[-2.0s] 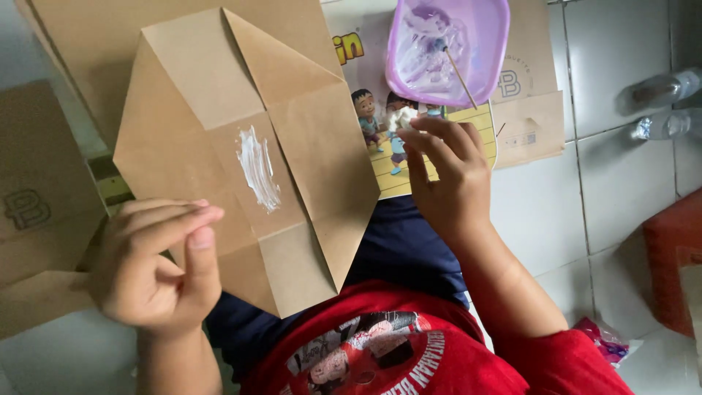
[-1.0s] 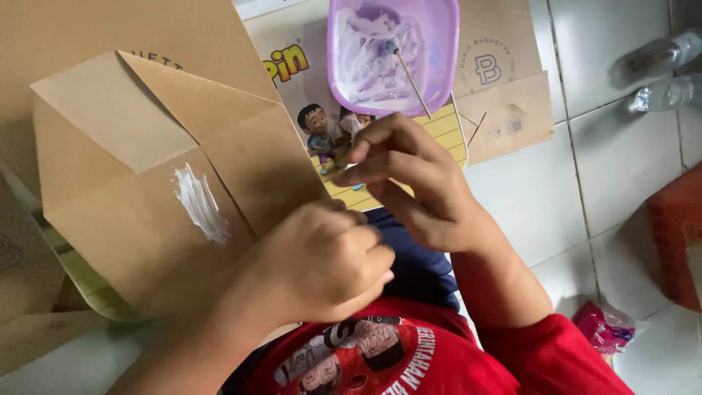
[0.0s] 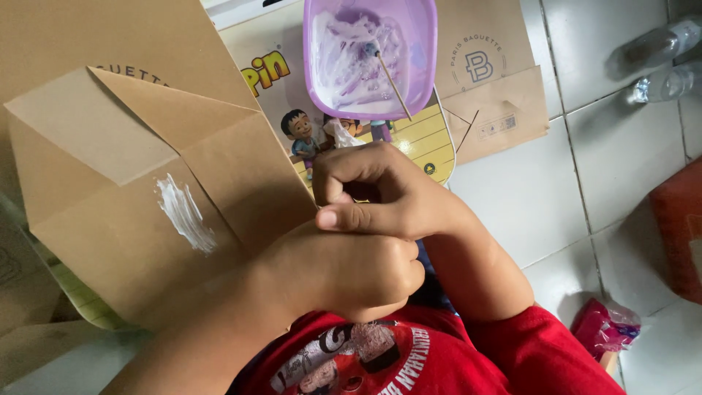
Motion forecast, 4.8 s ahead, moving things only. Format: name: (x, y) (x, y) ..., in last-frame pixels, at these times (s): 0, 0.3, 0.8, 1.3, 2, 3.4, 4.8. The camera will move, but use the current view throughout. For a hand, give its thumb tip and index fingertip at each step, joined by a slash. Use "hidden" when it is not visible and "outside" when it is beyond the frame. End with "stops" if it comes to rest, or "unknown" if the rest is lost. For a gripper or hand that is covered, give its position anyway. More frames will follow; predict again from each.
wooden glue swab stick: (391, 82) (391, 82) (385, 73) (352, 31) (339, 4) (395, 45) (426, 92)
purple plastic glue tub: (370, 56) (370, 56) (370, 56) (351, 44) (345, 37) (363, 43) (364, 44)
left hand: (392, 281)/(377, 276) (389, 227)/(357, 230) (353, 150)/(349, 146) (339, 114)/(338, 115) (342, 98)/(319, 101) (348, 107)/(329, 109) (347, 102)/(326, 105)
right hand: (317, 220)/(362, 213) (352, 127)/(369, 137) (401, 80)/(417, 93) (373, 28)/(394, 53) (350, 6)/(366, 31) (423, 12)/(430, 32) (468, 73)/(455, 84)

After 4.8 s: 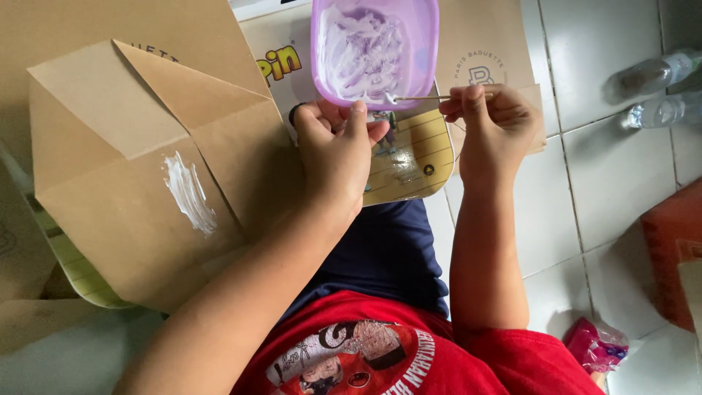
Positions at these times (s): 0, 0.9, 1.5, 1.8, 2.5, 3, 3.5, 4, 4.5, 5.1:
wooden glue swab stick: (430, 98) (428, 96) (455, 26) (332, 47) (29, 188) outside (18, 143) (52, 130) (34, 186) (1, 151)
purple plastic glue tub: (375, 48) (375, 48) (362, 54) stops
brown paper bag with unfolded bottom flaps: (173, 170) (173, 170) (173, 170) (173, 170) (167, 184) (178, 182) (180, 180) (184, 180) (179, 182) (189, 175)
left hand: (355, 102)/(334, 104) (358, 101)/(341, 108) (181, 263)/(169, 240) (37, 262)/outside (5, 195)/(25, 193) (26, 194)/(39, 202) (31, 193)/(42, 201) (41, 191)/(45, 199) (32, 193)/(46, 197) (45, 188)/(50, 195)
right hand: (471, 82)/(458, 92) (472, 71)/(465, 115) (523, 43)/(493, 40) (402, 42)/(382, 41) (32, 171)/(35, 174) outside/(6, 173) (13, 142)/(44, 147) (49, 111)/(72, 121) (45, 186)/(50, 188) outside/(29, 137)

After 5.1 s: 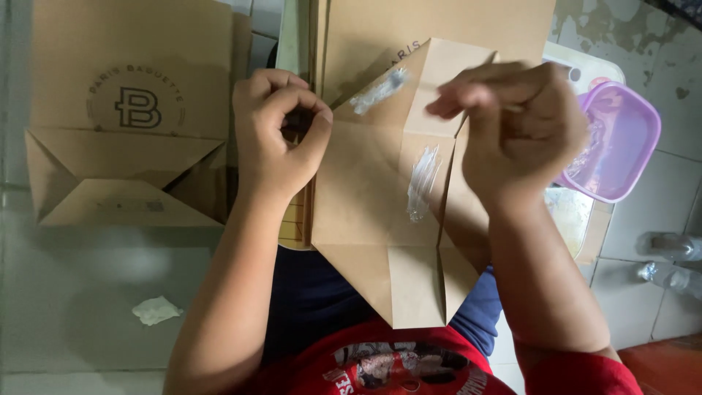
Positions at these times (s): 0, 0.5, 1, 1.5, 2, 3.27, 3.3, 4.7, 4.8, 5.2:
wooden glue swab stick: (426, 90) (390, 121) (384, 120) (384, 123) (364, 131) (428, 92) (438, 88) (638, 175) (633, 176) (639, 175)
brown paper bag with unfolded bottom flaps: (415, 159) (412, 160) (414, 158) (417, 159) (416, 159) (418, 159) (419, 159) (386, 161) (382, 160) (373, 160)
left hand: (321, 111)/(320, 120) (321, 112)/(322, 120) (318, 111)/(322, 122) (320, 114)/(322, 122) (321, 129)/(323, 123) (317, 128)/(325, 122) (316, 128)/(325, 121) (286, 141)/(279, 120) (283, 141)/(274, 120) (272, 142)/(266, 118)
right hand: (472, 77)/(470, 96) (429, 104)/(431, 110) (409, 129)/(400, 142) (400, 130)/(400, 137) (379, 133)/(386, 144) (466, 90)/(466, 107) (470, 92)/(466, 109) (648, 160)/(660, 177) (641, 162)/(653, 178) (653, 166)/(668, 183)

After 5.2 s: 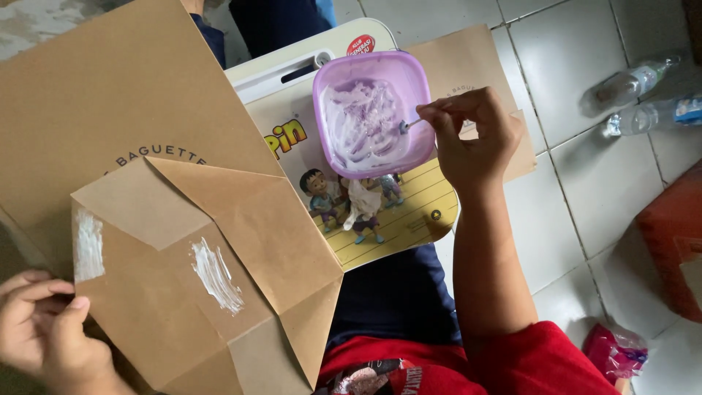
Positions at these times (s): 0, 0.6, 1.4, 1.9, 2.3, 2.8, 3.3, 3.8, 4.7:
wooden glue swab stick: (419, 121) (446, 105) (83, 221) (84, 216) (91, 214) (150, 203) (158, 189) (142, 197) (156, 193)
left hand: (88, 305)/(69, 289) (75, 305)/(68, 288) (96, 228)/(12, 176) (96, 226)/(32, 168) (104, 223)/(11, 173) (104, 225)/(22, 172) (102, 224)/(13, 174) (100, 221)/(2, 176) (95, 226)/outside
right hand: (427, 103)/(445, 114) (497, 77)/(490, 91) (119, 230)/(157, 250) (104, 244)/(136, 251) (119, 225)/(148, 242) (177, 218)/(199, 235) (191, 213)/(186, 204) (186, 216)/(176, 214) (182, 221)/(187, 223)

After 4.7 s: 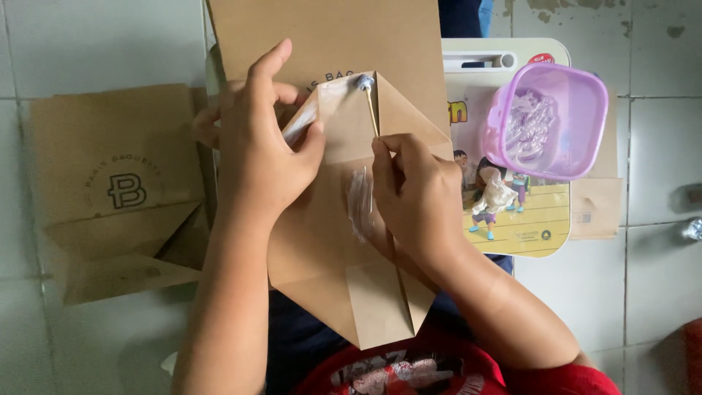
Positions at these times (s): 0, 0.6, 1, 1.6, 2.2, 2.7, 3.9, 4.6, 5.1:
wooden glue swab stick: (373, 118) (342, 132) (354, 131) (565, 152) (589, 147) (609, 116) (592, 141) (597, 122) (432, 98)
purple plastic glue tub: (546, 122) (546, 122) (546, 122) (546, 122) (551, 120) (573, 134) (565, 142) (577, 139) (577, 139)
brown paper bag with unfolded bottom flaps: (353, 180) (344, 182) (348, 182) (370, 172) (370, 172) (370, 172) (370, 172) (370, 172) (365, 179)
left hand: (311, 126)/(287, 52) (313, 123)/(288, 52) (314, 120)/(288, 53) (417, 126)/(407, 60) (501, 123)/(493, 108) (519, 133)/(515, 122) (512, 142)/(501, 133) (406, 66)/(428, 36) (359, 95)/(396, 46)
right hand: (381, 150)/(382, 154) (358, 160)/(363, 172) (381, 160)/(374, 164) (621, 147)/(606, 145) (623, 147)/(630, 154) (633, 143)/(642, 161) (639, 153)/(632, 168) (669, 139)/(662, 150) (471, 127)/(476, 130)

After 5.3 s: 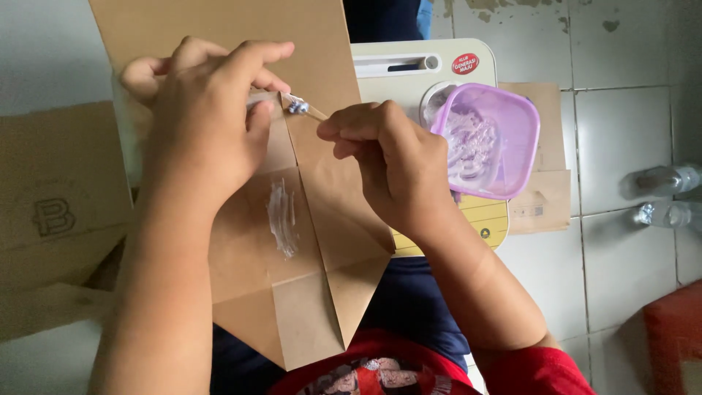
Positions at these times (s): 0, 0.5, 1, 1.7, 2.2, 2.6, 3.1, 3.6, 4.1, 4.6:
wooden glue swab stick: (320, 116) (319, 116) (332, 117) (331, 126) (332, 117) (332, 119) (329, 116) (352, 138) (381, 134) (452, 110)
brown paper bag with unfolded bottom flaps: (274, 195) (272, 194) (269, 193) (270, 195) (271, 194) (270, 194) (274, 194) (272, 192) (276, 181) (282, 180)
left hand: (254, 105)/(289, 52) (266, 107)/(274, 43) (262, 108)/(273, 43) (256, 107)/(271, 40) (260, 109)/(258, 34) (255, 109)/(259, 33) (249, 106)/(267, 38) (244, 115)/(272, 34) (257, 99)/(273, 19) (270, 111)/(275, 17)
right hand: (368, 133)/(351, 138) (358, 122)/(359, 133) (361, 110)/(373, 121) (378, 123)/(378, 137) (389, 122)/(382, 134) (387, 114)/(389, 125) (382, 115)/(364, 111) (399, 124)/(368, 125) (432, 129)/(409, 127) (485, 115)/(500, 131)

